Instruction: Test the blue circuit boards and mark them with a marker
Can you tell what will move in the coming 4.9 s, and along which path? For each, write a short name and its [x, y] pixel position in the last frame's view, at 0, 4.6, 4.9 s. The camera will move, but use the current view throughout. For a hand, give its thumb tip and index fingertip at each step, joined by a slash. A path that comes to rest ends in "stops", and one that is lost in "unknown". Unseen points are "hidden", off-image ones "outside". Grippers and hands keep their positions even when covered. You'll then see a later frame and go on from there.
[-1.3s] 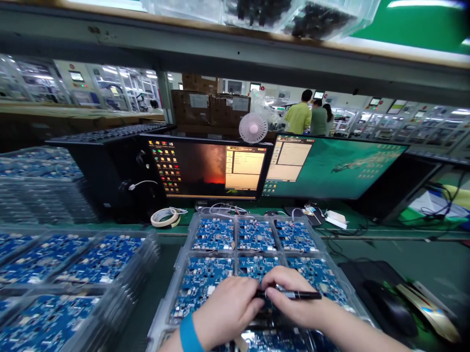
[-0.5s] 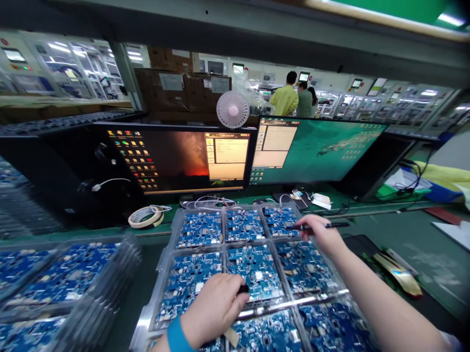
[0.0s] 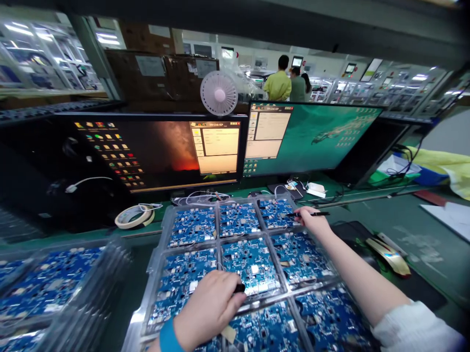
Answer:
black marker pen: [308, 214] hidden [262, 284]
white test cable: [281, 189] [280, 188] [298, 174]
right hand: [300, 211]/[294, 213] [277, 196]/[280, 201] [296, 185]/[296, 188]

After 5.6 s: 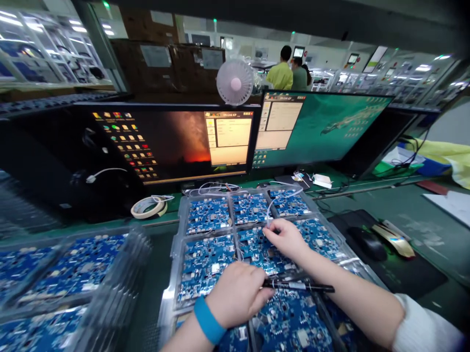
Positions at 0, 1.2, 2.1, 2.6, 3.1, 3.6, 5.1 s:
black marker pen: [301, 286] [299, 282] [289, 274] [289, 276] [290, 275] [290, 275] [310, 293]
white test cable: [275, 200] [263, 207] [267, 201] stops
left hand: [271, 294]/[263, 290] [273, 293]/[263, 289] [268, 283]/[263, 282] [265, 283]/[263, 281] [265, 283]/[263, 284] [268, 284]/[262, 284] [279, 297]/[265, 294]
right hand: [264, 230]/[270, 238] [257, 233]/[263, 240] [380, 229]/[376, 228] [375, 233]/[370, 233] [375, 233]/[371, 232] [375, 227]/[375, 227] [305, 307]/[283, 305]

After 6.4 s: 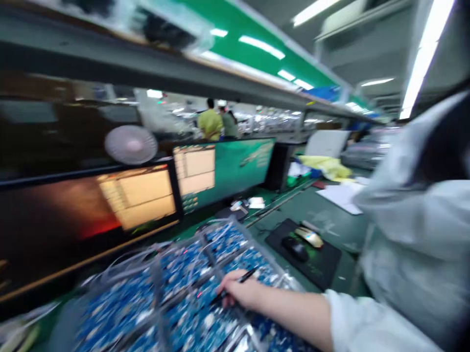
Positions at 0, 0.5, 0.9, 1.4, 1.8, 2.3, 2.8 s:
black marker pen: [235, 286] [235, 282] [235, 279] [225, 258] [221, 259] [229, 263] outside

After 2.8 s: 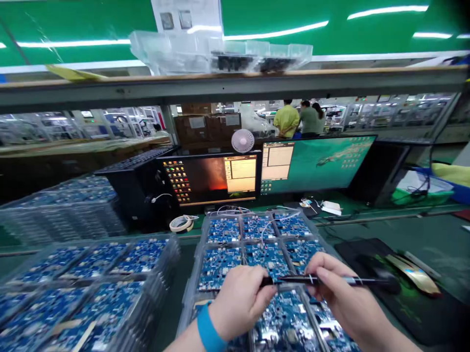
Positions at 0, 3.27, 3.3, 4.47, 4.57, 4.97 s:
black marker pen: [327, 281] [223, 266] [230, 261] [287, 274] stops
black marker cap: [267, 282] [207, 282] [214, 275] [271, 271] stops
left hand: [275, 286]/[268, 287] [209, 283]/[208, 290] [217, 277]/[216, 284] [273, 280]/[267, 273] stops
right hand: [312, 268]/[310, 278] [297, 273]/[289, 272] [296, 268]/[289, 268] [286, 253]/[282, 253] stops

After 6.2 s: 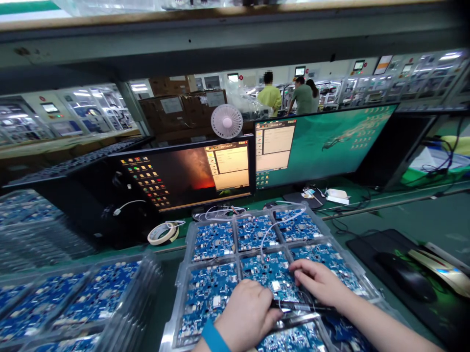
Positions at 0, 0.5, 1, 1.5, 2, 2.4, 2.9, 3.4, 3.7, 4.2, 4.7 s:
black marker pen: [300, 307] [303, 321] [306, 313] [296, 311] [304, 310] [305, 311] [295, 303] [274, 254] [245, 240] [172, 230] [184, 226]
black marker cap: [276, 304] [276, 305] [277, 307] [275, 307] [274, 307] [274, 307] [271, 302] [261, 272] [231, 257] hidden hidden
white test cable: [272, 227] [269, 226] [266, 223] [270, 201] [264, 202] [263, 197] [271, 197] [288, 215] [292, 215] [306, 209] [323, 223]
white test cable: [223, 211] [223, 211] [223, 211] [223, 211] [223, 211] [223, 211] [223, 211] [219, 227] [207, 216] [215, 216] [215, 216]
left hand: [278, 317]/[269, 308] [276, 323]/[269, 311] [275, 319]/[267, 310] [275, 322]/[268, 312] [275, 321]/[266, 308] [274, 321]/[267, 309] [273, 314]/[269, 305] [265, 278]/[266, 261] [235, 259]/[233, 260] [171, 245]/[172, 256] [181, 240]/[183, 247]
right hand: [296, 274]/[289, 272] [260, 272]/[266, 271] [260, 256]/[261, 260] [257, 226]/[261, 231] [249, 219]/[254, 223] [251, 217]/[254, 220] [258, 219]/[262, 227] [270, 289]/[281, 295] [304, 267]/[317, 272] [346, 241]/[355, 246] [329, 255]/[327, 241]

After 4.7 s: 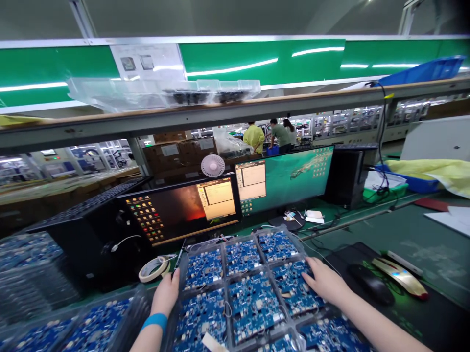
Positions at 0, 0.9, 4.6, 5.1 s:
clear tray of blue circuit boards: [253, 303] [251, 277] outside [257, 322]
right hand: [305, 271]/[305, 258] [307, 262]/[310, 254] [342, 323]/[317, 289] [348, 304]/[331, 277]

